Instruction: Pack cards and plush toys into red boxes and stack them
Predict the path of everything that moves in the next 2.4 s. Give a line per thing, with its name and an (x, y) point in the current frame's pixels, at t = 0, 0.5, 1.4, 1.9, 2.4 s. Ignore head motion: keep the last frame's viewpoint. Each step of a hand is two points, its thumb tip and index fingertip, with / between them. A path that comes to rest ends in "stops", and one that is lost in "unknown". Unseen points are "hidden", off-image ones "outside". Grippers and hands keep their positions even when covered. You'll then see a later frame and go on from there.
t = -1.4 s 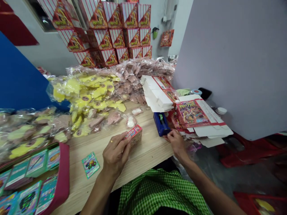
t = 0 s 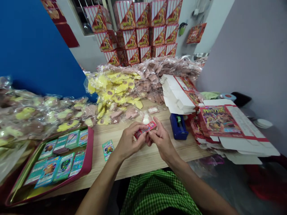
right hand: (147, 132)/(153, 117) (157, 136)/(157, 125) unknown

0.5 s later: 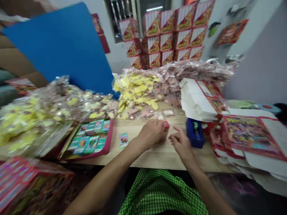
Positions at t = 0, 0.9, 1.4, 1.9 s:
red printed box: (165, 127) hidden outside hidden
right hand: (172, 136)/(173, 127) outside (37, 185)/(12, 193) (36, 183)/(4, 191)

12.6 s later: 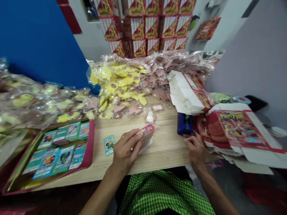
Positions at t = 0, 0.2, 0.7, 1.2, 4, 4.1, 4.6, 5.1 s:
red printed box: (144, 137) (143, 135) (139, 138) (142, 135) hidden hidden hidden (144, 145)
bagged pink plush toy: hidden hidden hidden hidden hidden (164, 67) (160, 94) (161, 112)
left hand: (139, 140)/(142, 136) (139, 140)/(142, 138) (139, 142)/(139, 136) (146, 136)/(144, 134) unknown
right hand: (186, 138)/(187, 143) (176, 141)/(176, 144) (143, 138)/(144, 120) (142, 143)/(146, 124) unknown

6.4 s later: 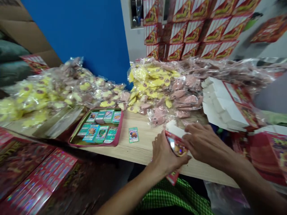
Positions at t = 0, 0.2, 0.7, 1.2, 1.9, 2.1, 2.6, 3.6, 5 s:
green card with dark round picture: (134, 134) (134, 134) (133, 137) (134, 138) (134, 138) (143, 130) stops
green card with sword picture: hidden hidden hidden hidden hidden (106, 106) (129, 140) stops
left hand: (188, 157)/(167, 130) (161, 138)/(154, 129) (109, 119)/(109, 115) (108, 119)/(108, 116) (100, 113)/(103, 112) (99, 116)/(106, 108) (107, 139)/(114, 138) (84, 129)/(85, 124) (78, 115)/(75, 111)
right hand: (184, 137)/(187, 144) (167, 130)/(167, 133) (136, 145)/(131, 136) (140, 146)/(133, 139) (138, 145)/(133, 138) (146, 137)/(142, 132) (149, 137)/(145, 133) (149, 136)/(144, 133) (148, 135)/(142, 128)

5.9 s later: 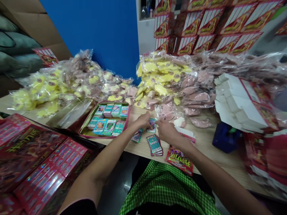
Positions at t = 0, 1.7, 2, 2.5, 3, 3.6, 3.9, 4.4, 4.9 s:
red printed box: (181, 152) (181, 152) (181, 152) (181, 152) (183, 150) (190, 135) (190, 138) (193, 139) (190, 139)
green card with orange picture: hidden hidden (142, 111) (163, 121) (195, 124) hidden hidden hidden hidden
left hand: (153, 123)/(150, 118) (145, 113)/(143, 112) (132, 109)/(132, 109) (160, 119)/(153, 116) (185, 136)/(183, 134) (180, 135)/(172, 124) (178, 140)/(182, 136) (185, 142)/(183, 136) (182, 140)/(192, 139)
right hand: (159, 129)/(155, 126) (157, 148)/(153, 149) (164, 126)/(160, 124) (170, 118)/(166, 123) (201, 121)/(199, 119) (208, 139)/(202, 129) (207, 142)/(198, 138) (212, 148)/(205, 142) (208, 147)/(204, 149)

